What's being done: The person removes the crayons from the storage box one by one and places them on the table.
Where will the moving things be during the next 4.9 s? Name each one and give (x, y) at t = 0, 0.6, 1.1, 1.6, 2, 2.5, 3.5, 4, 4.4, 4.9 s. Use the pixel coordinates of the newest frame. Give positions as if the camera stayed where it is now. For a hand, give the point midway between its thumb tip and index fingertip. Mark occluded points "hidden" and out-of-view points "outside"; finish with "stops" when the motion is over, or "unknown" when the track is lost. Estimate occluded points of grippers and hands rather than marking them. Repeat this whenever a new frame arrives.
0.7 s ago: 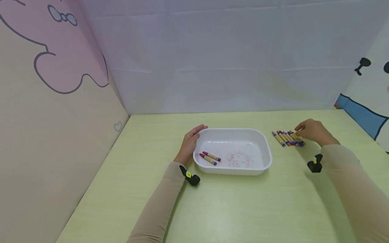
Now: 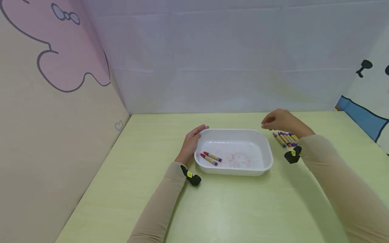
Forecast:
red crayon: (213, 156) (213, 156) (213, 156) (213, 156) (212, 156) (216, 152) (260, 128) (286, 130) (300, 134) (301, 136)
right hand: (261, 126) (230, 134) (216, 145) (213, 155) (213, 156) (216, 153) (259, 128) (285, 129) (300, 134) unknown

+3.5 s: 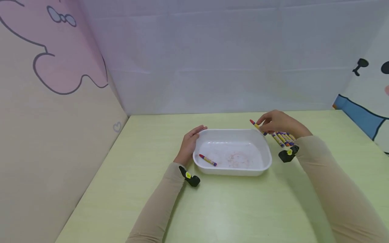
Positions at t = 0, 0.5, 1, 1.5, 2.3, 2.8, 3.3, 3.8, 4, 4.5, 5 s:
red crayon: (258, 128) (284, 129) (297, 134) (299, 136) (301, 139) stops
right hand: (257, 128) (283, 128) (298, 133) unknown

